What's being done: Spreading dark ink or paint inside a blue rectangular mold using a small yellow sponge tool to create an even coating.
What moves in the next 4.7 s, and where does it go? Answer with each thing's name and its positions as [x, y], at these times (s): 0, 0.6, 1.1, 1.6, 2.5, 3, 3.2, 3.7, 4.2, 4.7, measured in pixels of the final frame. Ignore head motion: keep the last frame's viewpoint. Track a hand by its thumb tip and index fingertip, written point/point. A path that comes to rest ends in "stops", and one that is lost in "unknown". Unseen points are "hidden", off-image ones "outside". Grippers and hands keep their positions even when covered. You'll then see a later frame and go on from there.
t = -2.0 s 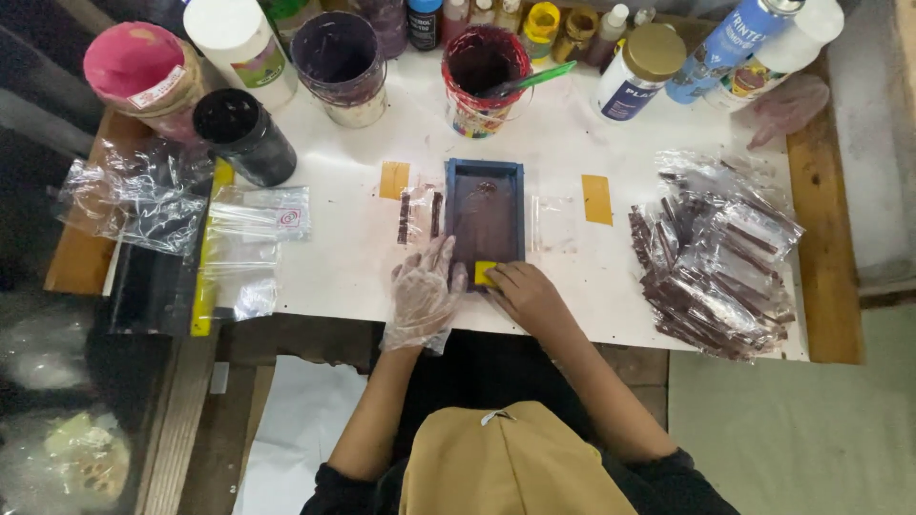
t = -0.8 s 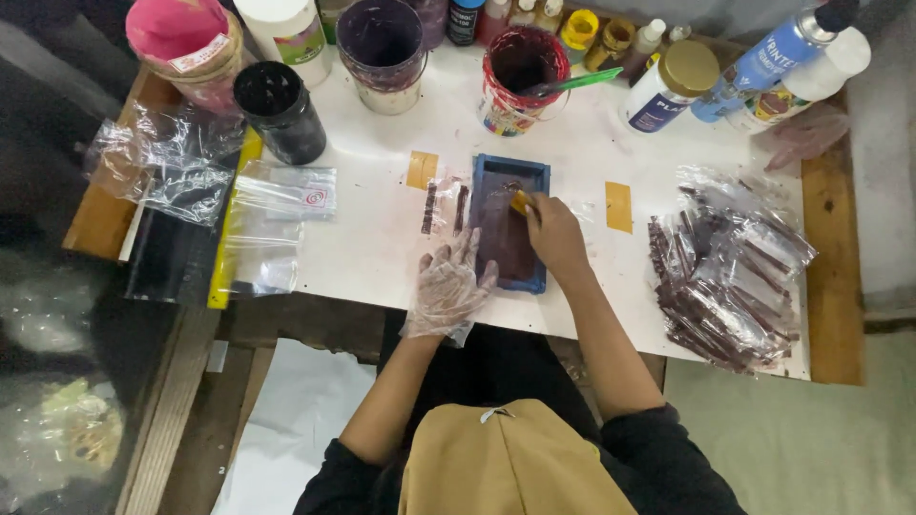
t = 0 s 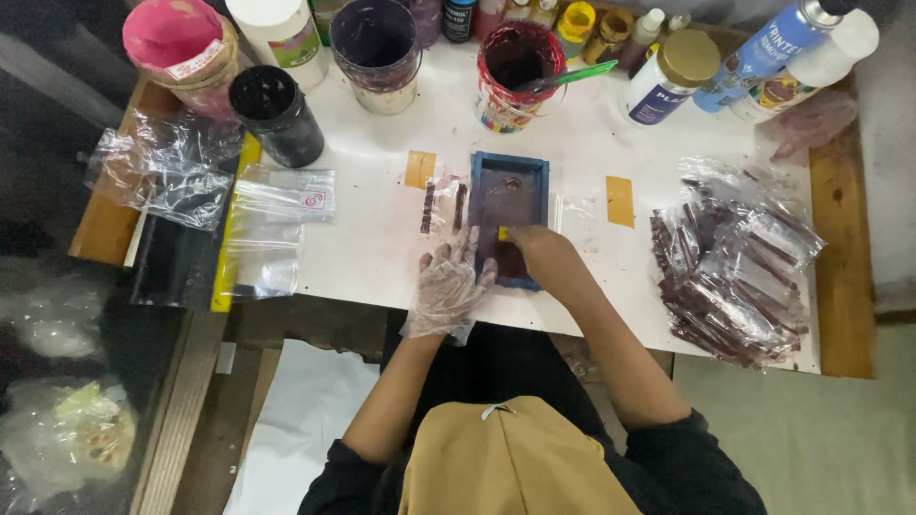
small yellow squeegee: [507, 235] [508, 237] [509, 209] [511, 218] [510, 250] [506, 230] [508, 246] [510, 229] [508, 214] [506, 198]
left hand: [490, 267]/[474, 227] [489, 269]/[475, 226] [490, 266]/[474, 226] [490, 267]/[474, 226] [490, 263]/[474, 220] [494, 265]/[478, 224] [493, 267]/[479, 225] [435, 225]/[447, 232] [433, 229]/[445, 238] [425, 226]/[439, 233]
right hand: [519, 243]/[508, 238] [524, 242]/[511, 237] [523, 216]/[515, 212] [526, 223]/[514, 218] [525, 251]/[515, 248] [521, 234]/[510, 233] [523, 246]/[512, 243] [525, 232]/[513, 229] [522, 219]/[512, 217] [523, 203]/[510, 198]

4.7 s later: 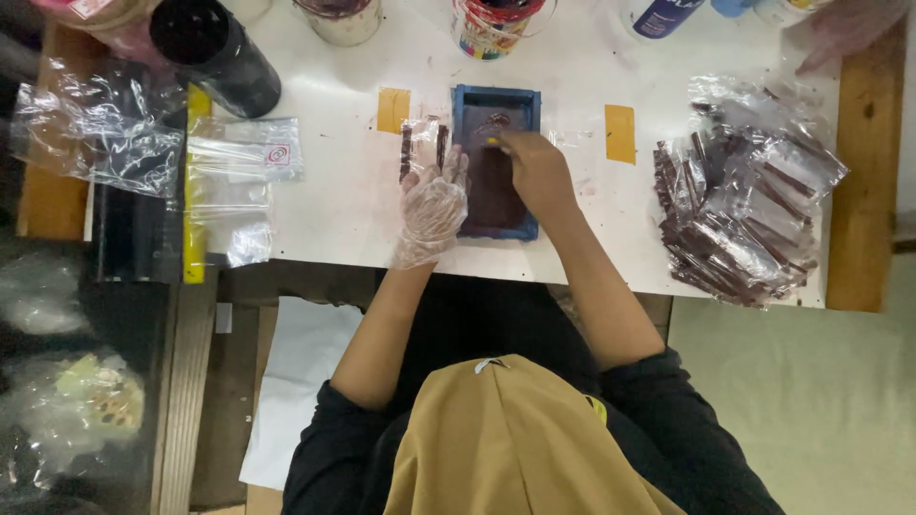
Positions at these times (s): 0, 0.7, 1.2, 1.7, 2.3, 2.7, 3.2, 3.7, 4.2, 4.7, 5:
blue rectangular screen frame: [495, 162] [495, 162] [495, 162] [499, 162] [441, 156] [335, 189] [307, 213] [319, 203] [322, 208] [412, 189] [524, 174]
small yellow squeegee: [494, 140] [494, 212] [504, 222] [504, 222] [443, 227] [359, 262] [334, 283] [345, 274] [346, 278] [420, 260] [522, 238]
left hand: [409, 176]/[425, 183] [414, 172]/[428, 165] [484, 209]/[454, 203] [462, 221]/[470, 196] [411, 210]/[402, 215] [327, 253]/[321, 267] [303, 279]/[301, 284] [311, 269]/[306, 277] [314, 273]/[312, 279] [388, 248]/[378, 250] [495, 227]/[483, 209]
right hand: [513, 146]/[498, 141] [507, 220]/[496, 205] [525, 222]/[529, 186] [552, 186]/[556, 155] [559, 188]/[563, 156] [535, 198]/[537, 167] [432, 210]/[429, 178] [423, 205]/[418, 179] [411, 182]/[408, 164] [557, 186]/[565, 160] [604, 196]/[611, 173]

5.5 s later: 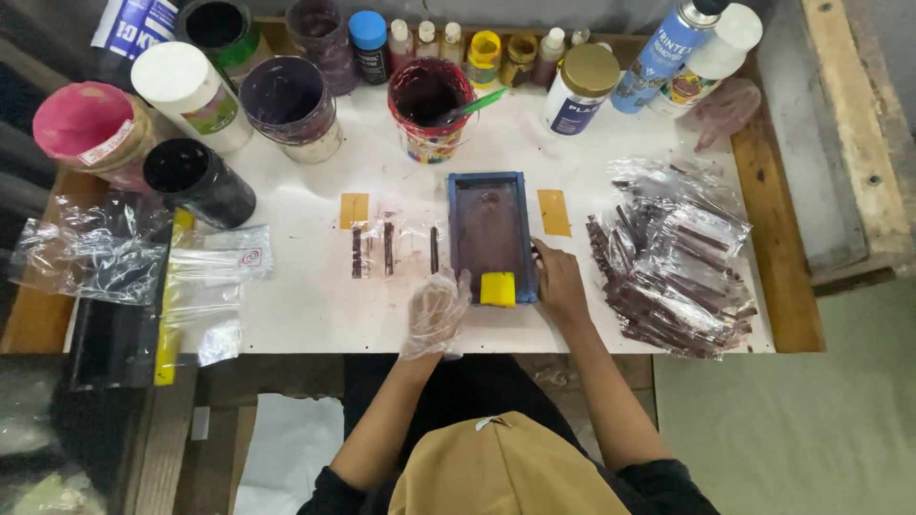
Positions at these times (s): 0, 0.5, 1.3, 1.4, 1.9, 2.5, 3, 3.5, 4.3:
small yellow squeegee: [498, 289] [498, 289] [498, 289] [498, 289] [496, 286] [496, 214] [479, 204] [493, 216] [490, 226]
left hand: [462, 292]/[466, 273] [462, 291]/[464, 275] [459, 296]/[466, 279] [454, 294]/[469, 273] [475, 284]/[460, 248] [484, 291]/[460, 249] stops
right hand: [539, 261]/[533, 239] [536, 263]/[529, 242] [531, 264]/[526, 249] [528, 272]/[527, 252] [497, 308]/[495, 287] [499, 222]/[501, 214] [484, 213]/[483, 210] [502, 222]/[499, 216] [499, 233]/[491, 228]

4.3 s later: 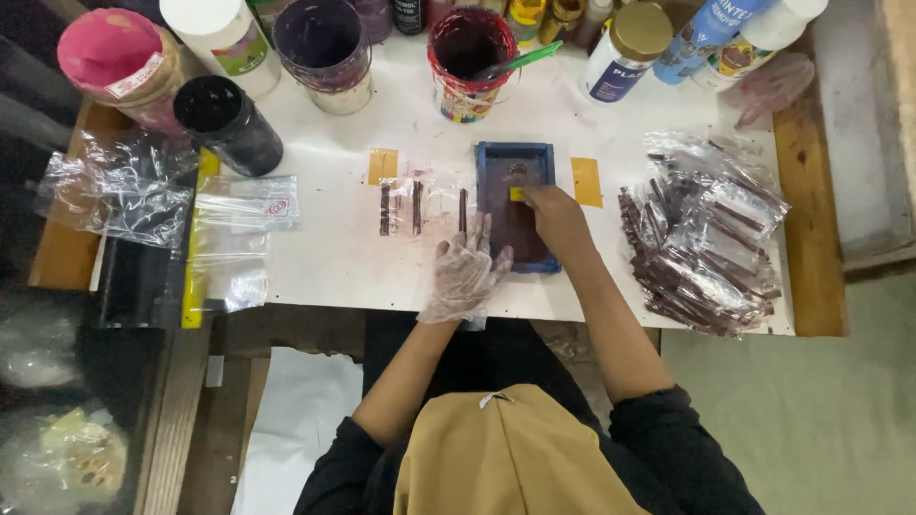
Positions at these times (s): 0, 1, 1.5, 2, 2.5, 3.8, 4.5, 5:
small yellow squeegee: [518, 195] [522, 222] [521, 242] [520, 218] [519, 191] [522, 197] [522, 190] [522, 245]
right hand: [527, 202]/[519, 197] [538, 225]/[529, 221] [532, 241]/[526, 237] [530, 220]/[525, 219] [533, 197]/[522, 193] [533, 201]/[528, 199] [535, 195]/[527, 193] [538, 245]/[528, 242]

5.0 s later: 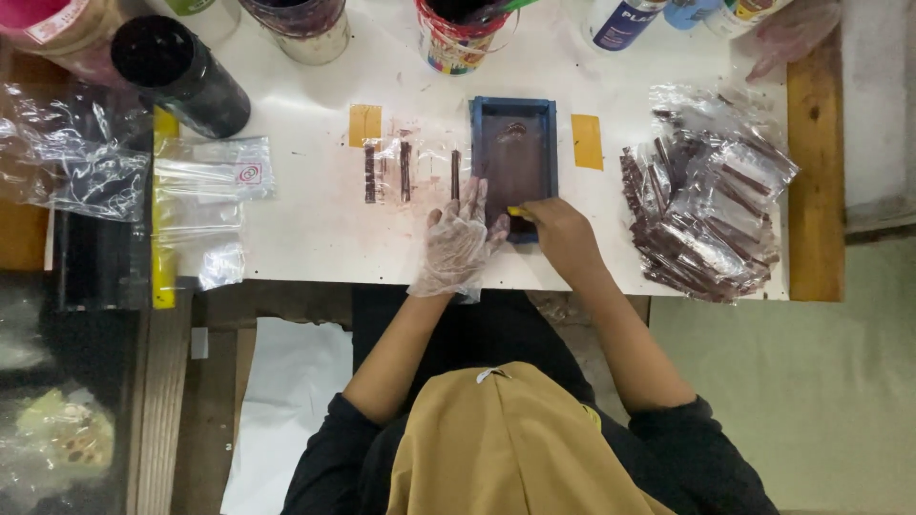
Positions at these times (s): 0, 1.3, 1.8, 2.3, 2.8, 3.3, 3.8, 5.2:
blue rectangular screen frame: [514, 169] [514, 169] [514, 169] [514, 169] [514, 169] [513, 170] [516, 170] [484, 190]
small yellow squeegee: [517, 212] [516, 168] [518, 170] [522, 214] [527, 231] [533, 233] [533, 233] [498, 262]
left hand: [506, 231]/[483, 179] [504, 230]/[482, 179] [504, 232]/[482, 179] [504, 229]/[482, 179] [505, 242]/[484, 180] [458, 223]/[437, 187] [458, 225]/[445, 192] [452, 259]/[449, 248]
right hand: [535, 212]/[524, 209] [528, 172]/[522, 171] [530, 178]/[524, 172] [531, 219]/[527, 210] [524, 252]/[530, 226] [552, 212]/[569, 198] [551, 207]/[560, 205] [518, 237]/[526, 234]

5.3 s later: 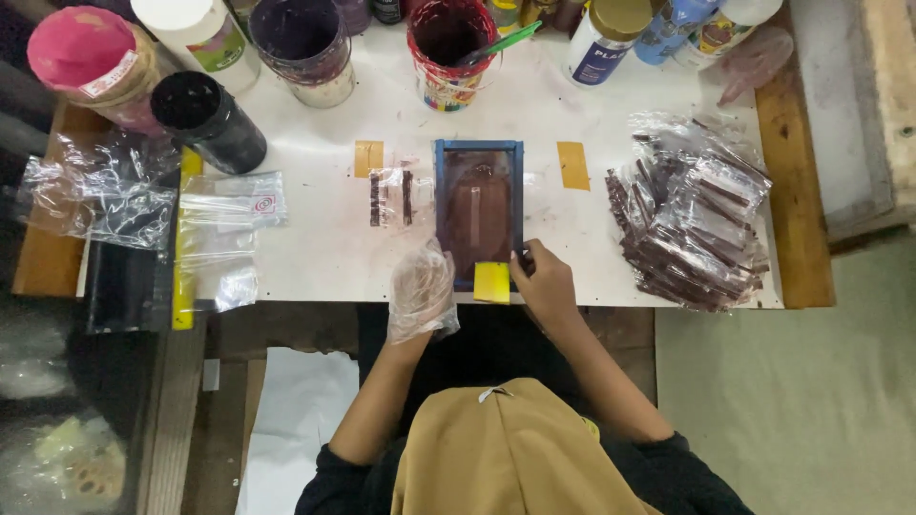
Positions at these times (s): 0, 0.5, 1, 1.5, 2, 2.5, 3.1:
blue rectangular screen frame: [479, 215] [412, 222] [371, 226] [361, 229] [344, 216] [344, 204] [343, 201]
small yellow squeegee: [491, 282] [434, 287] [401, 289] [392, 287] [372, 271] [363, 257] [360, 256]
clear plastic strip with dark stripes: [425, 197] [425, 197] [463, 199] stops
left hand: [445, 272]/[445, 260] [382, 279]/[383, 261] [349, 288]/[344, 268] [340, 291]/[335, 269] [330, 271]/[320, 254] [321, 225]/[316, 237] [311, 265]/[309, 235]
right hand: [507, 254]/[516, 251] [546, 218]/[554, 211] [547, 215]/[549, 210] [544, 220]/[559, 196] [554, 213]/[564, 193] stops

